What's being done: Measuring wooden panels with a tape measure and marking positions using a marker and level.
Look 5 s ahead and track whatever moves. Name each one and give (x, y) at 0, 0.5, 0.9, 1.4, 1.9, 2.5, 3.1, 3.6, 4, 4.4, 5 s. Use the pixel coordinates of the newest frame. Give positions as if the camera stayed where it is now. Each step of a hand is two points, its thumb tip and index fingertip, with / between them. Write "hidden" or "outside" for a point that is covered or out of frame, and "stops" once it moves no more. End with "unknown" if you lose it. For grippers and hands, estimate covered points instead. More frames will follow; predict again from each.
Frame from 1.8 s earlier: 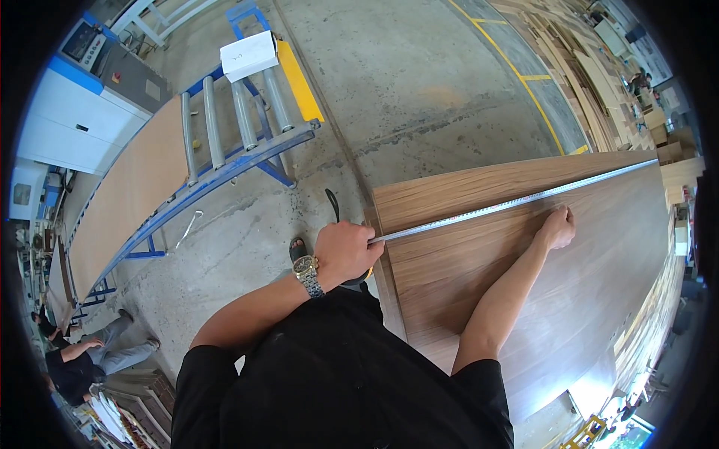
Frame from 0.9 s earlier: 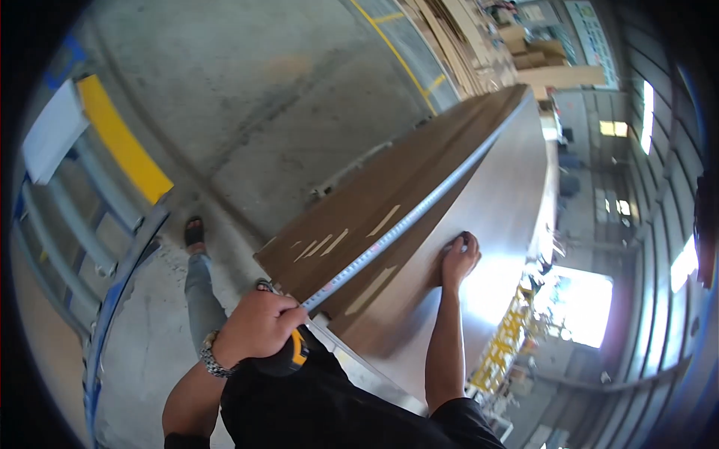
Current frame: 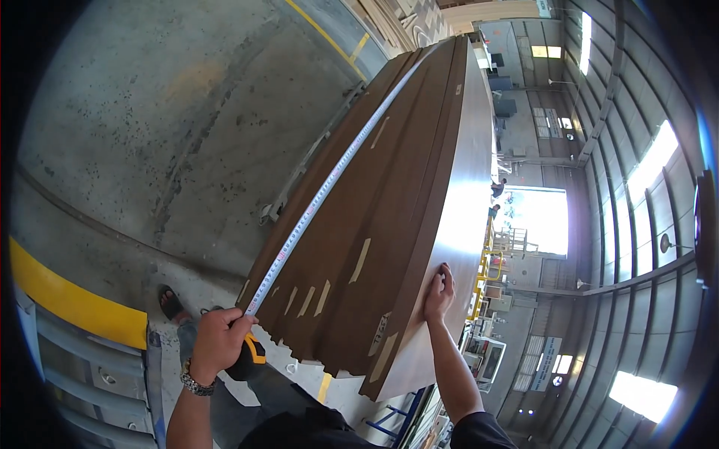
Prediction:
yellow and black tape measure: (246, 356) (220, 339) (212, 334) (209, 335) (205, 337) (206, 345) (217, 354) (248, 311) (258, 255) (260, 131) (344, 61)
left hand: (247, 318)/(251, 320) (212, 307)/(212, 312) (206, 299)/(204, 302) (204, 301)/(206, 306) (198, 304)/(200, 306) (199, 316)/(201, 317) (211, 326)/(207, 330) (251, 279)/(242, 285) (266, 229)/(257, 237) (270, 112)/(265, 121) (349, 55)/(346, 62)
right hand: (439, 276)/(444, 266) (438, 279)/(444, 268) (447, 275)/(449, 265) (445, 273)/(447, 263) (446, 273)/(449, 264) (445, 273)/(448, 263) (440, 274)/(445, 264) (437, 279)/(444, 269) (436, 283)/(442, 271) (430, 281)/(433, 278) (453, 198)/(454, 205)

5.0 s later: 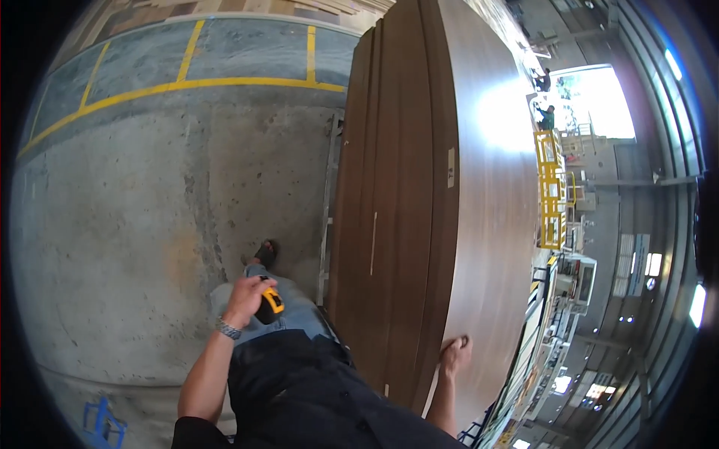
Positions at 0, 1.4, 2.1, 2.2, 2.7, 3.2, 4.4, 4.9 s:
yellow and black tape measure: (270, 304) (378, 207) (428, 289) (435, 312) (492, 359) hidden (499, 265) (482, 283)
left hand: (269, 283)/(273, 288) (398, 197)/(394, 209) (475, 228)/(469, 236) (497, 170)/(492, 183) (472, 72)/(471, 81) (457, 37)/(454, 44) (450, 47)/(447, 52) (450, 47)/(442, 50)
right hand: (459, 341)/(465, 335) (412, 214)/(431, 222) (425, 285)/(423, 276) (416, 309)/(414, 301) (438, 369)/(434, 372) (433, 361)/(434, 361) (478, 276)/(474, 282) (464, 281)/(462, 285)

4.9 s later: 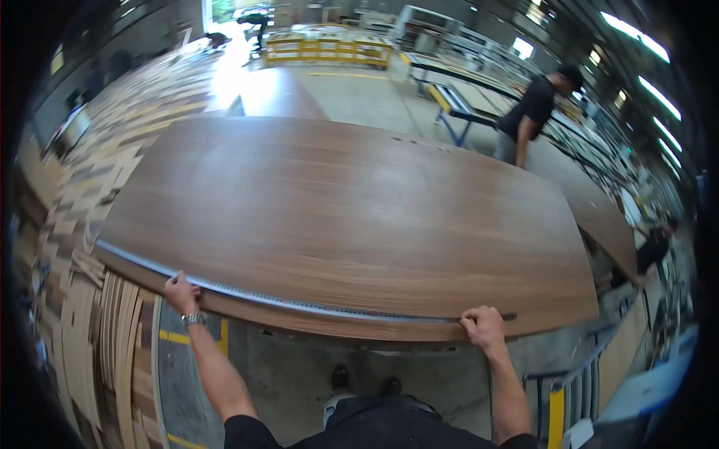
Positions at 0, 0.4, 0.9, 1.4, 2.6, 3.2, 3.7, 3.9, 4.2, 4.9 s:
yellow and black tape measure: (472, 322) (490, 327) (523, 329) (555, 319) (594, 312) stops
left hand: (175, 272)/(181, 279) (186, 276)/(190, 281) (416, 336)/(409, 330) (428, 339)/(420, 333) (518, 315)/(508, 310) stops
right hand: (461, 320)/(463, 319) (477, 326)/(478, 324) (514, 328)/(515, 326) (556, 320)/(556, 318) (593, 313)/(592, 312) stops

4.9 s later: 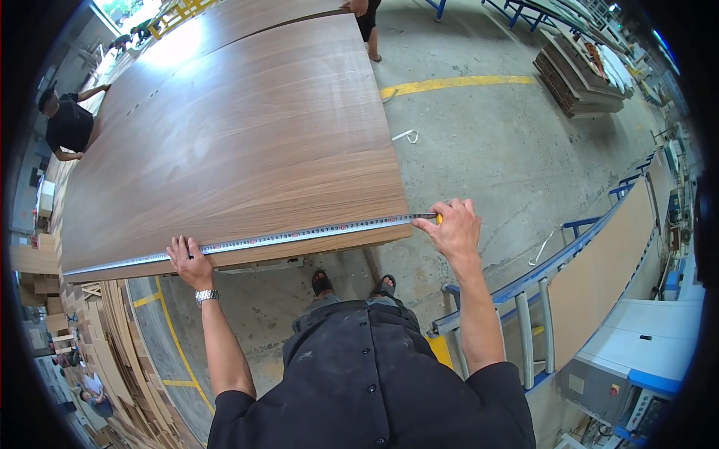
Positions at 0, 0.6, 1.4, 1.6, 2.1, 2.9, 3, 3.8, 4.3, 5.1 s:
yellow and black tape measure: (439, 219) (441, 215) (416, 242) (423, 265) (486, 230) (561, 192) (569, 190) (613, 213) (615, 216) hidden
left hand: (190, 240)/(180, 235) (203, 228)/(194, 224) (140, 266)/(148, 246) (123, 262)/(128, 248) (157, 173)/(166, 167) (574, 163)/(565, 167) (581, 167)/(573, 170) (579, 135)/(574, 137) (595, 134)/(591, 132) (615, 134)/(613, 134)
right hand: (417, 224)/(435, 215) (439, 210)/(453, 208) (427, 237)/(443, 248) (398, 254)/(405, 254) (472, 221)/(471, 220) (563, 178)/(556, 179) (573, 179)/(566, 180) (617, 208)/(615, 217) (618, 215)/(618, 224) (644, 196)/(647, 198)

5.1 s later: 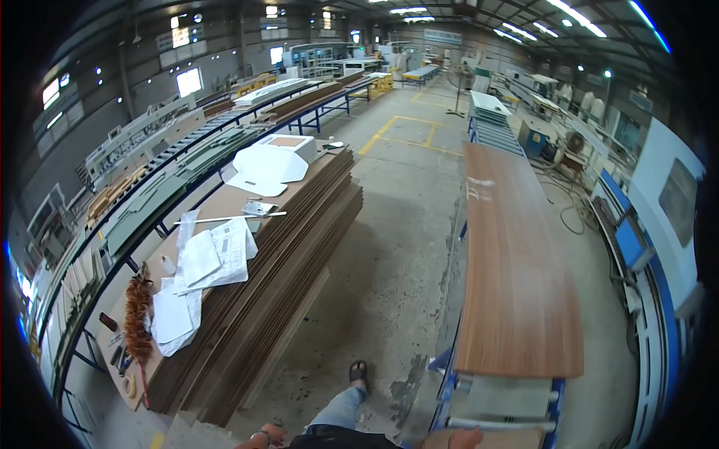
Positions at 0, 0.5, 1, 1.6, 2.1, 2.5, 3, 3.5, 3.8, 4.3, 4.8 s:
left hand: (284, 433)/(280, 438) (371, 253)/(368, 257) (358, 240)/(353, 248) (377, 155)/(375, 160) (356, 155)/(358, 157) (351, 147)/(352, 149) (318, 120)/(319, 123) (323, 121)/(325, 123) (305, 123)/(307, 123) (294, 118)/(296, 118) (300, 110)/(301, 110)
right hand: (473, 427)/(484, 424) (438, 315)/(441, 320) (429, 212)/(429, 215) (420, 178)/(420, 181) (399, 144)/(400, 145) (380, 125)/(380, 127) (364, 127)/(364, 128) (333, 106)/(334, 107) (330, 107)/(330, 109) (320, 106)/(321, 108) (316, 105)/(316, 106)

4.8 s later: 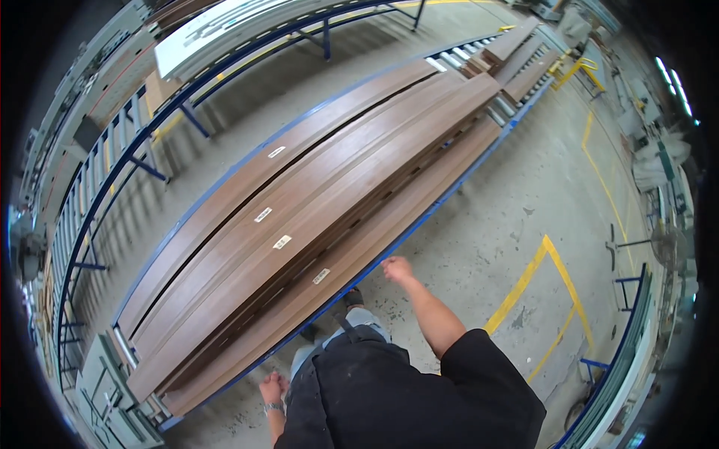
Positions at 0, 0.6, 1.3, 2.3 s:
long brown wooden plank: (331, 268) (326, 281) (324, 286) (321, 333)
left hand: (274, 371)/(280, 377) (287, 372)/(291, 372) (278, 336)/(287, 338) (309, 350)/(314, 352)
right hand: (382, 263)/(383, 266) (370, 253)/(373, 259) (372, 247)/(369, 257) unknown

